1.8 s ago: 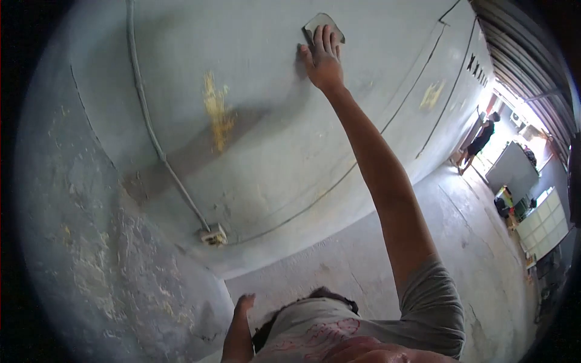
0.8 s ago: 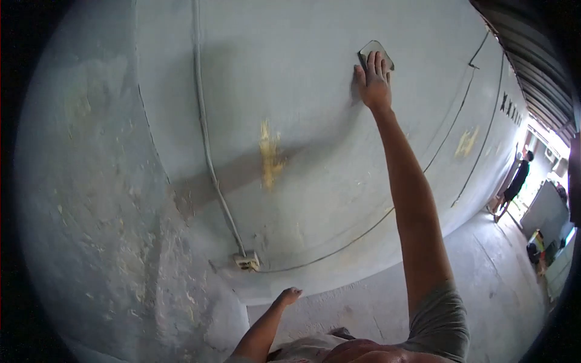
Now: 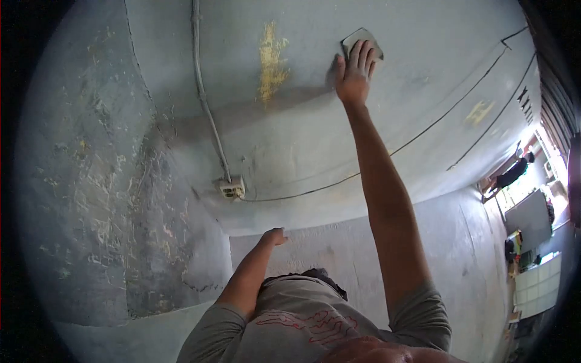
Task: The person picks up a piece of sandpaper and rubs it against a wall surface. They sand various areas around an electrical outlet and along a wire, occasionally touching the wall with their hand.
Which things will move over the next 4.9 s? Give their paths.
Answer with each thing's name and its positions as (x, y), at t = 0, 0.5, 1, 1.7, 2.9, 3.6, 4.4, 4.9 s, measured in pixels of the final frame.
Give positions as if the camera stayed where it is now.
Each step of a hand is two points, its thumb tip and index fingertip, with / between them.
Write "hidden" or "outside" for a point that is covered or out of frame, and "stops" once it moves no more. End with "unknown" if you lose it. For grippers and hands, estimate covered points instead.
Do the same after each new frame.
folded gray sandpaper: (361, 45) (334, 44) (329, 29) (273, 222) (270, 114) (304, 81) (340, 52) (322, 52)
left hand: (289, 238)/(282, 229) (294, 228)/(288, 222) (293, 229)/(288, 227) (265, 223)/(272, 223) (286, 120)/(274, 119) unknown
right hand: (344, 54)/(364, 39) (317, 60)/(330, 42) (312, 49)/(319, 30) (274, 218)/(272, 216) (343, 226)/(339, 236) (370, 244)/(364, 252) (372, 242)/(368, 251) (371, 250)/(368, 258)

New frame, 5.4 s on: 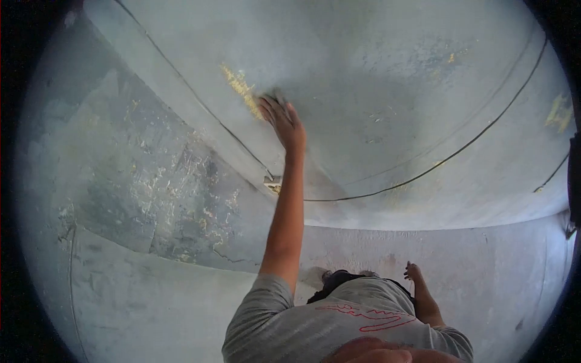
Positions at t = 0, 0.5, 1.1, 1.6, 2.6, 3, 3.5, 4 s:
folded gray sandpaper: (275, 99) (252, 115) (283, 146) (287, 153) (285, 157) (279, 160) (280, 159) (286, 161)
left hand: (287, 103)/(262, 97) (269, 119)/(247, 118) (294, 147)/(278, 150) (297, 153)/(284, 157) (291, 157)/(283, 159) (288, 158)/(280, 162) (288, 159)/(281, 163) (296, 158)/(287, 164)
right hand: (408, 261)/(405, 268) (399, 275)/(395, 282) (379, 280)/(374, 285) (399, 238)/(396, 245) (448, 108)/(446, 120) (453, 100)/(451, 118) (454, 97)/(453, 114) (452, 99)/(450, 118)

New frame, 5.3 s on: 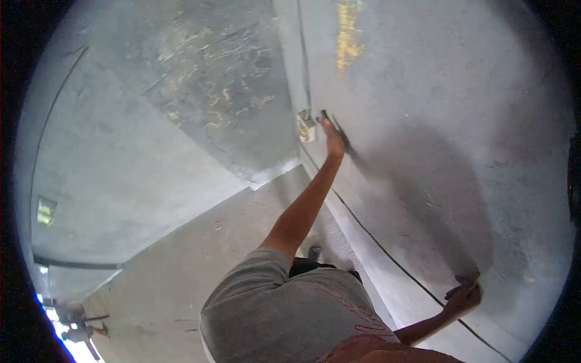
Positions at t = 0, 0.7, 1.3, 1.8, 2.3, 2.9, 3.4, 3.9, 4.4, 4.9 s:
folded gray sandpaper: (325, 118) (335, 140) (331, 137) (334, 147) (341, 158) (343, 160) (344, 161) (343, 149) (333, 135) (326, 120)
left hand: (327, 125)/(325, 121) (334, 141)/(333, 135) (327, 136)/(328, 135) (326, 140)/(329, 141) (333, 150)/(338, 149) (336, 145)/(345, 142) (332, 144)/(346, 145) (337, 144)/(339, 145) (329, 134)/(330, 134) (333, 131)/(329, 123)
right hand: (478, 275)/(460, 281) (478, 276)/(461, 280) (476, 279)/(462, 282) (477, 277)/(462, 280) (468, 282)/(458, 283) (465, 274)/(458, 282) (459, 276)/(454, 283) (470, 272)/(455, 280) (470, 276)/(455, 280) (469, 277)/(455, 280)

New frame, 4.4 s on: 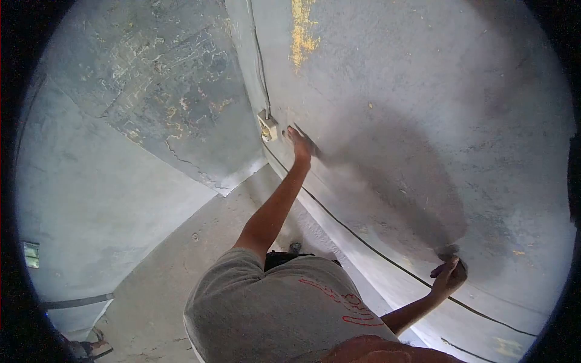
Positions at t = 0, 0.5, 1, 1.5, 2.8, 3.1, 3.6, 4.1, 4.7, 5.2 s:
folded gray sandpaper: (296, 132) (287, 118) (287, 115) (287, 112) (287, 120) (300, 135) (293, 131) (293, 136) (292, 140) (297, 145)
right hand: (457, 255)/(442, 260) (456, 256)/(442, 260) (458, 255)/(441, 259) (458, 255)/(441, 259) (456, 251)/(441, 257) (463, 259)/(446, 263) (473, 256)/(456, 268) (475, 259)/(457, 270) (474, 254)/(454, 265) (474, 254)/(454, 265)

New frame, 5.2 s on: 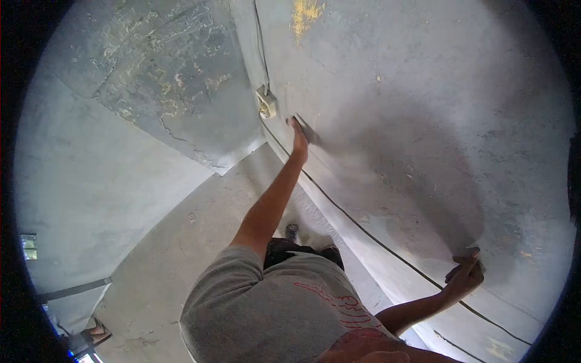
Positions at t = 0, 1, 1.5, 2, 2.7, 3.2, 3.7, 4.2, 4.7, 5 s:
folded gray sandpaper: (297, 123) (310, 136) (306, 129) (302, 124) (290, 107) (285, 92) (286, 83) (289, 81) (288, 83) (304, 103)
left hand: (292, 122)/(296, 119) (309, 134)/(310, 133) (310, 131)/(306, 125) (302, 124)/(301, 118) (295, 108)/(292, 107) (294, 98)/(285, 91) (298, 91)/(288, 81) (306, 92)/(294, 79) (301, 92)/(290, 82) (317, 114)/(304, 100)

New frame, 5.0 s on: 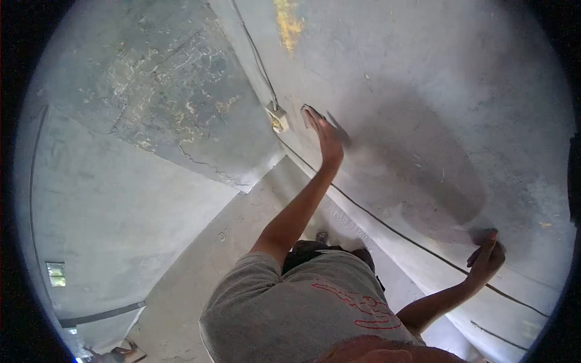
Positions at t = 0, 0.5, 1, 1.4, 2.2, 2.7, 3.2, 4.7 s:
folded gray sandpaper: (309, 113) (303, 114) (298, 114) (315, 130) (299, 124) (308, 130) (317, 138) (302, 127)
left hand: (322, 120)/(308, 110) (315, 118)/(301, 109) (301, 116)/(299, 112) (326, 136)/(314, 126) (299, 126)/(298, 122) unknown

